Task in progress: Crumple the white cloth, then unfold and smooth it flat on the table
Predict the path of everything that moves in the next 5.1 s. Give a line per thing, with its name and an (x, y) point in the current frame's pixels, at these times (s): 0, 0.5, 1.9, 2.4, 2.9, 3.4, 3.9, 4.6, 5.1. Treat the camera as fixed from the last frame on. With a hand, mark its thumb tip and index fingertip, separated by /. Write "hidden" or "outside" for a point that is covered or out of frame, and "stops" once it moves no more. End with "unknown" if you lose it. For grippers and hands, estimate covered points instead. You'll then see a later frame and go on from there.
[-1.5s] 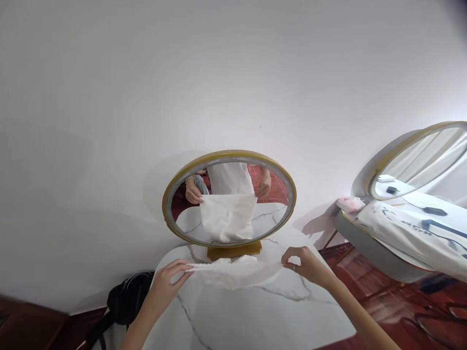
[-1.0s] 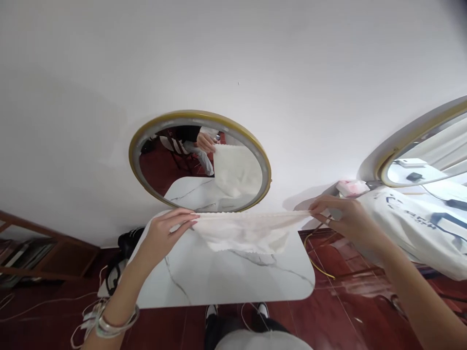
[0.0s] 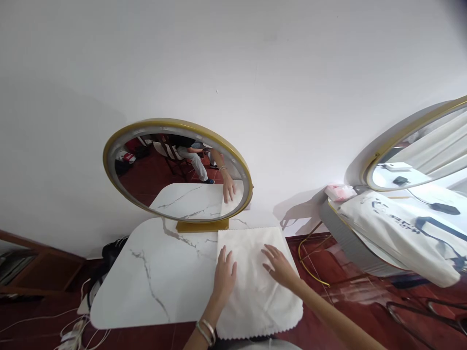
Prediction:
white cloth with zigzag edges: (255, 280) (252, 276) (253, 260) (254, 245) (253, 262) (257, 240) (256, 261) (252, 264) (244, 268)
left hand: (232, 259)/(232, 250) (222, 241)/(225, 234) (249, 250)/(248, 234) (246, 228)/(246, 218) (242, 273)/(243, 255) (248, 249)/(246, 234) (243, 280)/(243, 260) (237, 284)/(236, 265) (230, 241)/(227, 226)
right hand: (267, 260)/(261, 250) (259, 250)/(258, 237) (259, 234)/(262, 223) (260, 219)/(262, 213) (263, 266)/(265, 248) (270, 241)/(274, 229) (268, 272)/(274, 254) (262, 278)/(264, 260) (258, 282)/(260, 263)

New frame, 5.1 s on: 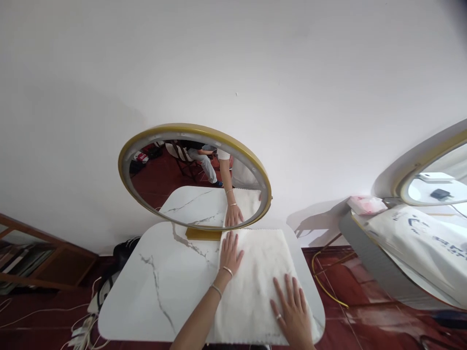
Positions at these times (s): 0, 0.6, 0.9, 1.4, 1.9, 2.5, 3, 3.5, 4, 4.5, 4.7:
white cloth with zigzag edges: (257, 283) (211, 285) (214, 285) (191, 283) (207, 285) (169, 280) (163, 279) (173, 261) (165, 270) (172, 256) (153, 288)
left hand: (241, 250)/(238, 234) (205, 253)/(209, 239) (241, 256)/(243, 238) (215, 256)/(221, 239) (245, 259)/(245, 239) (203, 259)/(208, 241) (170, 254)/(173, 240) (172, 236)/(172, 225) (170, 249)/(172, 235) (167, 247)/(168, 234) (144, 292)/(146, 269)
right hand: (272, 300)/(275, 279) (220, 300)/(224, 276) (225, 303)/(229, 279) (188, 319)/(195, 286) (208, 317)/(211, 289) (169, 312)/(171, 287) (180, 252)/(184, 237) (187, 230)/(193, 227) (178, 250)/(175, 237) (173, 238)/(178, 230) (156, 280)/(159, 271)

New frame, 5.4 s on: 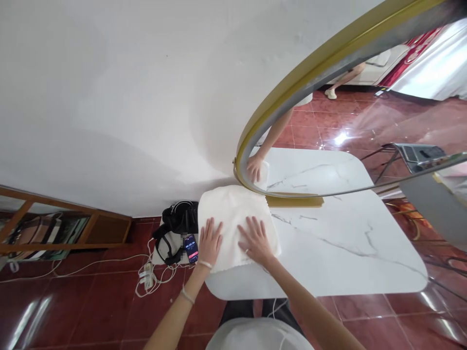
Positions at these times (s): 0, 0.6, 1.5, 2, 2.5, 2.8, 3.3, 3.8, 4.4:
white cloth with zigzag edges: (235, 227) (271, 257) (294, 244) (351, 257) (445, 141) (424, 109) (443, 126) (421, 119) (317, 154)
left hand: (221, 236)/(222, 223) (262, 276)/(259, 256) (259, 229)/(260, 225) (326, 250)/(346, 248) unknown
right hand: (241, 243)/(239, 227) (278, 291)/(276, 261) (307, 266)/(302, 257) unknown

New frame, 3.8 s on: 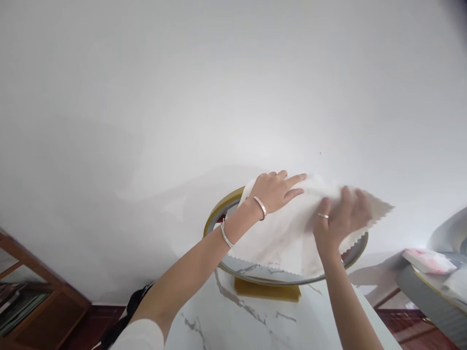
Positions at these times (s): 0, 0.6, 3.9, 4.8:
white cloth with zigzag edges: (292, 226) (254, 240) (283, 228) (310, 219)
left hand: (303, 191)/(303, 177) (222, 225)/(208, 210) (250, 221)/(247, 202) (272, 213)/(260, 193)
right hand: (325, 202)/(340, 188) (248, 238)/(241, 226) (270, 230)/(274, 227) unknown

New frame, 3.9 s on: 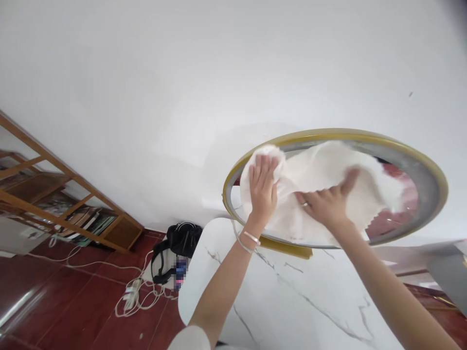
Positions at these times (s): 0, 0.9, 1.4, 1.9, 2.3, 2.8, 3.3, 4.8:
white cloth with zigzag edges: (314, 193) (360, 184) (344, 261) (299, 287) (292, 293) (294, 299) (297, 304) (290, 312)
left hand: (275, 181)/(276, 158) (307, 172)/(297, 146) (338, 252)/(349, 252) (285, 304)/(290, 297) (288, 319)/(283, 287) (301, 348)/(301, 308) (271, 325)/(275, 323) (238, 299)/(237, 298)

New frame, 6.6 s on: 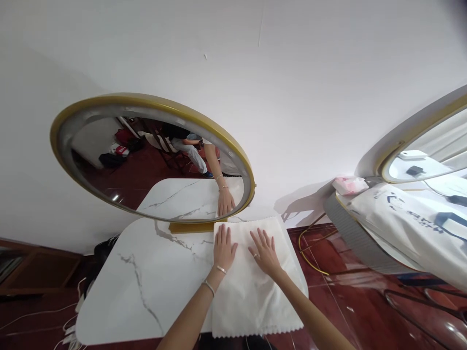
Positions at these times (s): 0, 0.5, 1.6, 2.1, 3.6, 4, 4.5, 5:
white cloth with zigzag edges: (255, 277) (254, 244) (260, 235) (259, 248) (236, 278) (193, 280) (196, 278) (160, 283)
left hand: (235, 241)/(230, 226) (241, 216)/(234, 218) (256, 223)/(253, 211) (246, 278)/(245, 257) (217, 247)/(211, 230) (179, 253)/(179, 238) (216, 254)/(215, 236) (183, 257)/(185, 242)
right hand: (252, 247)/(250, 233) (251, 219)/(254, 208) (267, 216)/(270, 207) (274, 267)/(276, 249) (248, 288)/(248, 267) (204, 287)/(204, 266) (208, 290)/(208, 270) (168, 295)/(172, 273)

